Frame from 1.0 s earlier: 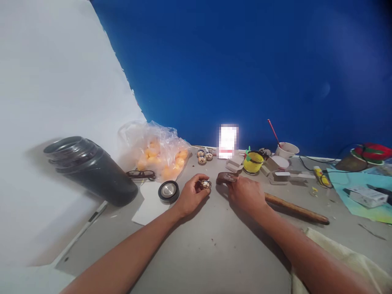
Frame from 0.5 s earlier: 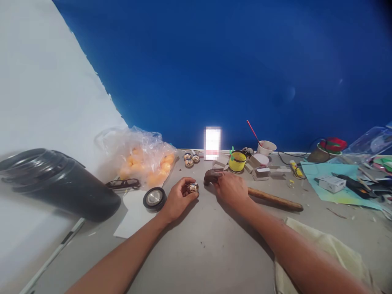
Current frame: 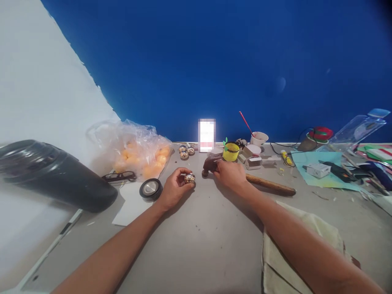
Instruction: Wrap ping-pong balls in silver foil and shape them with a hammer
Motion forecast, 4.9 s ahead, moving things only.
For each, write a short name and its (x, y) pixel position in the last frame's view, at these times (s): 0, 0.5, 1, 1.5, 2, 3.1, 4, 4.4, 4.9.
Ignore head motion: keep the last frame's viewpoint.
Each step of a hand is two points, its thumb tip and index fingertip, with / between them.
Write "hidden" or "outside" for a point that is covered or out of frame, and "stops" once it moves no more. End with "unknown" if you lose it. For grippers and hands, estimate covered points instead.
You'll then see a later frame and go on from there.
claw hammer with wooden handle: (247, 177) (241, 172) (242, 169) (242, 171) (242, 169) (242, 173) stops
foil-wrapped orange ping-pong ball: (190, 178) (192, 178) (193, 178) (194, 178) (195, 177) (196, 181) stops
left hand: (195, 184)/(190, 174) (197, 186)/(194, 173) (195, 182)/(193, 174) (193, 180)/(194, 173) (193, 179)/(195, 174) (197, 186)/(197, 175) (196, 189)/(196, 179) (197, 189)/(193, 171) (198, 188)/(193, 169)

